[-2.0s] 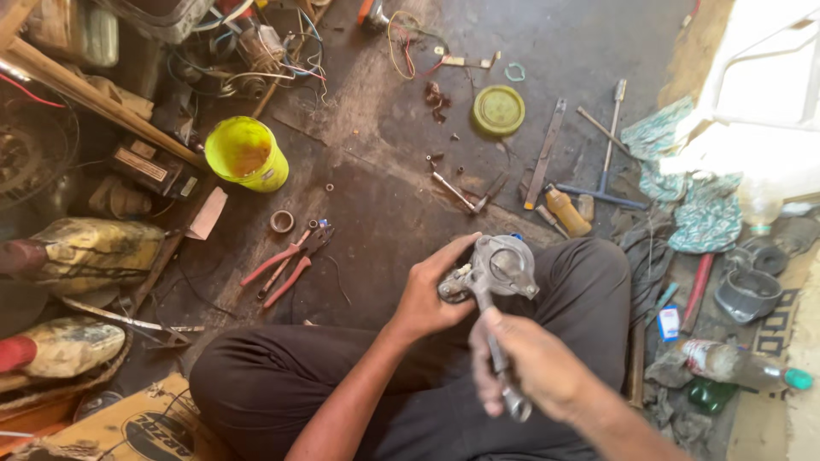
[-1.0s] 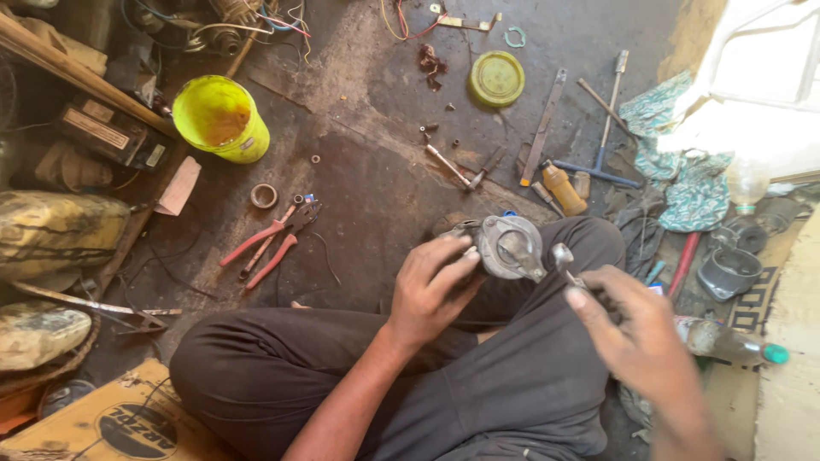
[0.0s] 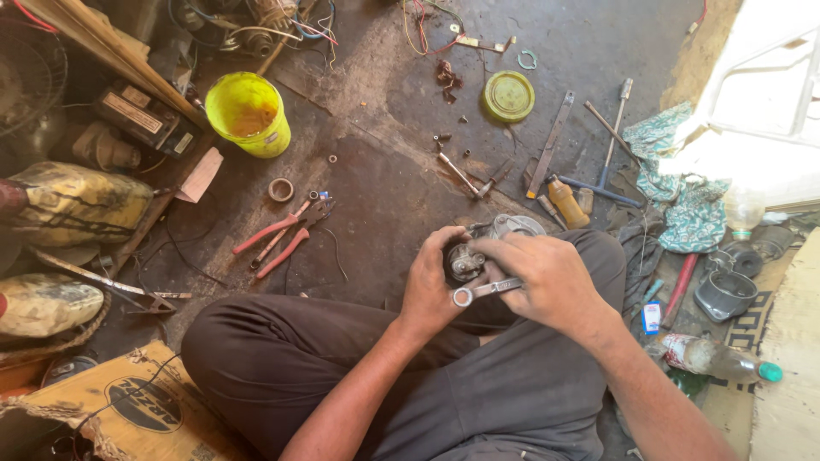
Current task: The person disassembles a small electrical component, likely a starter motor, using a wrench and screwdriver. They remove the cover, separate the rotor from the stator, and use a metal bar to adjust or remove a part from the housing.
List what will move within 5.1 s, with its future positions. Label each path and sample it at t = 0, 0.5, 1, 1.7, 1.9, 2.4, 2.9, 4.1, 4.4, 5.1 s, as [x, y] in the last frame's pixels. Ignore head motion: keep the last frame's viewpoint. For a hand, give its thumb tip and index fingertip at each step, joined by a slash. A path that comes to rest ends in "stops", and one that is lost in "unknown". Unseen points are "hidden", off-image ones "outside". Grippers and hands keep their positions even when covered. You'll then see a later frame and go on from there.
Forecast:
grey metal starter motor: [491, 243] [565, 241] [540, 246] [550, 242] [558, 242] [592, 235] [617, 233] [649, 178] [644, 178] [655, 171]
silver ring spanner: [492, 288] [681, 296] [650, 309] [651, 289] [676, 291] [780, 288] outside [666, 98] [703, 76] outside
ratchet wrench with socket extension: [475, 190] [475, 190] [475, 190] [475, 190] [475, 190] [475, 190] [475, 190] [475, 190] [475, 190] [738, 103]
left hand: [485, 280]/[456, 228] [540, 282]/[514, 222] [524, 284]/[501, 229] [534, 286]/[519, 236] [537, 288]/[526, 242] [571, 280]/[554, 238] [591, 278]/[579, 238] [607, 180]/[605, 168] [623, 222]/[608, 157] [643, 202]/[648, 122]
right hand: [490, 280]/[484, 249] [554, 278]/[556, 252] [546, 292]/[534, 257] [549, 289]/[541, 255] [561, 283]/[556, 254] [594, 284]/[579, 254] [636, 278]/[624, 245] [603, 128]/[617, 112] [612, 132]/[623, 105] [730, 98]/[736, 92]

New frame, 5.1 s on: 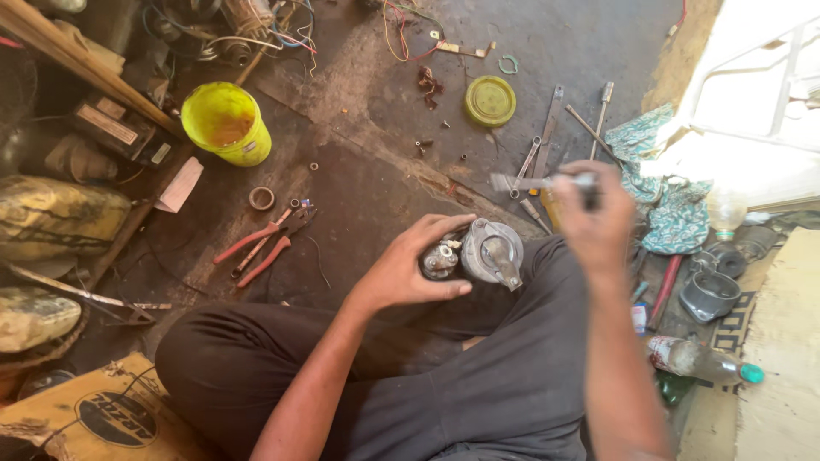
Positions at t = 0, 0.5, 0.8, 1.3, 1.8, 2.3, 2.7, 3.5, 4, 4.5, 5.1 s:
grey metal starter motor: [480, 255] [491, 247] [498, 254] [500, 253] [501, 253] [502, 255] [486, 244] [487, 246] [485, 248] [491, 245] [490, 241]
ratchet wrench with socket extension: [570, 186] [539, 193] [533, 227] [528, 206] [534, 196] [541, 217] [521, 188] [506, 206] [541, 231] [589, 118] hidden
left hand: [464, 286]/[469, 213] [491, 247]/[491, 203] [495, 222]/[496, 200] [495, 221]/[494, 203] [495, 220]/[493, 202] [496, 219]/[495, 201] [488, 267]/[476, 195] [459, 279]/[472, 208] stops
right hand: [562, 182]/[570, 175] [514, 199]/[538, 181] [510, 226]/[513, 180] [502, 223]/[510, 175] [520, 223]/[559, 183] [529, 217]/[517, 178] [493, 194]/[534, 184] [500, 182]/[535, 182] [503, 218]/[518, 237] [540, 213]/[539, 202] [536, 218]/[538, 207]

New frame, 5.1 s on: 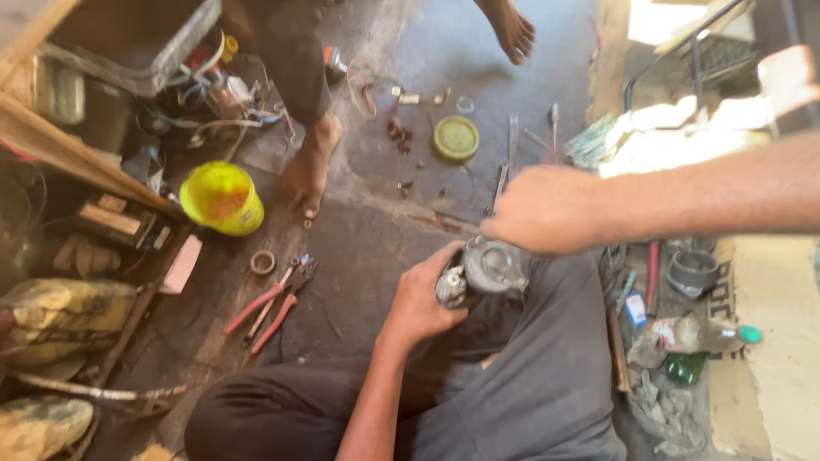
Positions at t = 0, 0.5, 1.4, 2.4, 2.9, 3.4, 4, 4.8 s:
ratchet wrench with socket extension: hidden hidden [522, 147] hidden hidden hidden [492, 158] [537, 145]
right hand: [520, 243]/[520, 234] [513, 236]/[523, 229] [520, 235]/[526, 228] [517, 248]/[520, 236] [527, 257]/[529, 246] [522, 250]/[529, 228] [527, 233]/[531, 218] [528, 236]/[528, 224]

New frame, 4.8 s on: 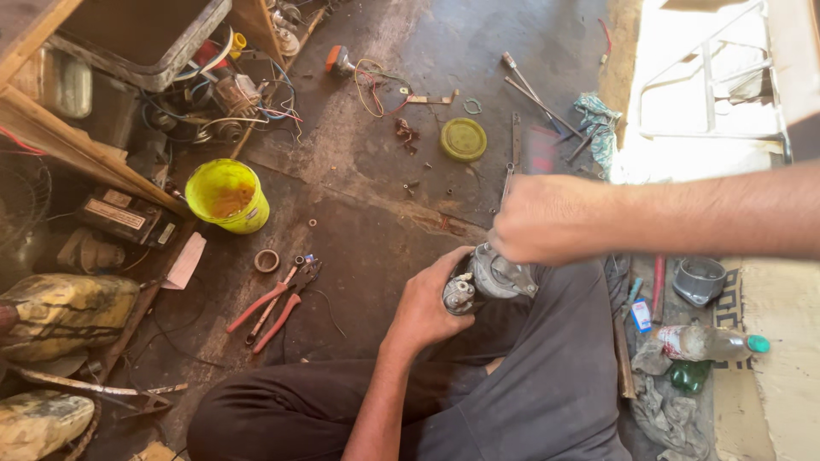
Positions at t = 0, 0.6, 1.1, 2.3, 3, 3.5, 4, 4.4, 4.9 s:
grey metal starter motor: [491, 279] [493, 278] [493, 278] [504, 268] [497, 275] [491, 274] [494, 274] [497, 276] [488, 264]
ratchet wrench with socket extension: [538, 160] [531, 207] [525, 244] [560, 269] [538, 295] [546, 280] [569, 296] [550, 291] [586, 231]
left hand: [473, 314]/[471, 246] [472, 315]/[468, 250] [472, 315]/[471, 249] [497, 300]/[480, 233] [484, 305]/[493, 233] [470, 306]/[478, 241] [469, 298]/[488, 240] [471, 295]/[491, 241] [550, 321]/[559, 288]
right hand: [528, 250]/[528, 237] [526, 245]/[533, 232] [531, 263]/[526, 248] [576, 287]/[565, 275] [587, 303]/[586, 293] [579, 307]/[558, 294] [575, 333]/[563, 308] [597, 298]/[580, 284] [579, 313]/[550, 300]

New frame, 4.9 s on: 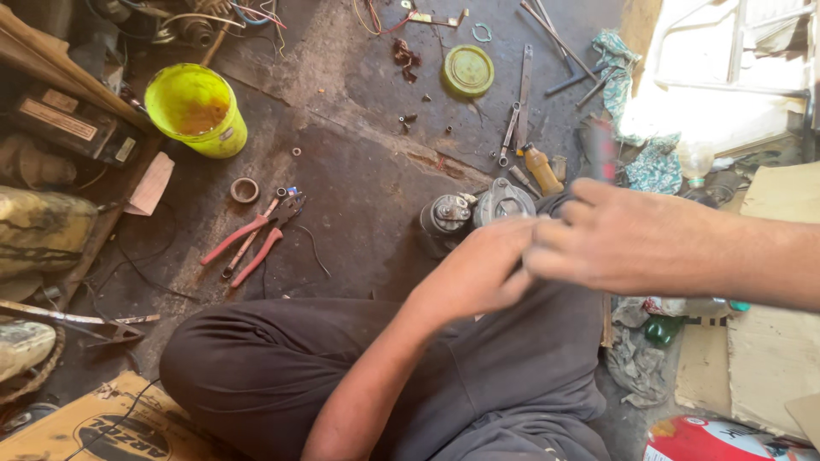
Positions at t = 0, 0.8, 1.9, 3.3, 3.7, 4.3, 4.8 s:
ratchet wrench with socket extension: [598, 173] [572, 235] [592, 239] [581, 221] [576, 224] [574, 223] [588, 213]
left hand: [546, 267]/[560, 233] [550, 245]/[535, 228] [555, 259]/[568, 231] [549, 235]/[550, 216] [545, 238]/[545, 218] [549, 234]/[541, 204] [555, 247]/[553, 214]
right hand: [577, 260]/[549, 246] [591, 268]/[580, 214] [594, 263]/[591, 208] [585, 252]/[588, 195] [584, 250]/[591, 192] [583, 248]/[589, 193] [592, 240]/[601, 181]

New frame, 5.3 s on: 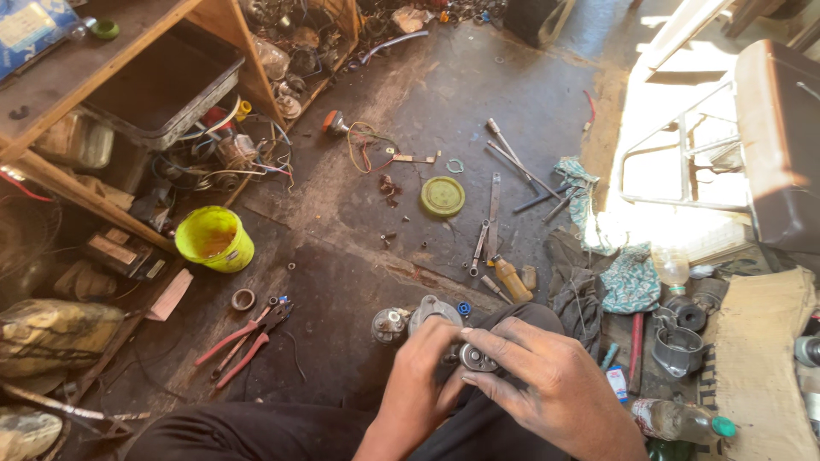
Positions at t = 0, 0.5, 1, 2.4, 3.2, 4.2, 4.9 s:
ratchet wrench with socket extension: [475, 356] [480, 353] [477, 351] [494, 332] [472, 284] [457, 284] [458, 279]
left hand: [466, 368]/[461, 339] [465, 373]/[468, 349] [466, 362]/[465, 341] [471, 346]/[467, 324] [445, 298]/[448, 276] [439, 301]/[437, 272] [447, 289]/[438, 274]
right hand: [473, 381]/[469, 330] [476, 382]/[473, 330] [473, 379]/[471, 330] [482, 354]/[484, 304] [448, 299]/[459, 263] [440, 301]/[447, 262] [443, 298]/[448, 260]

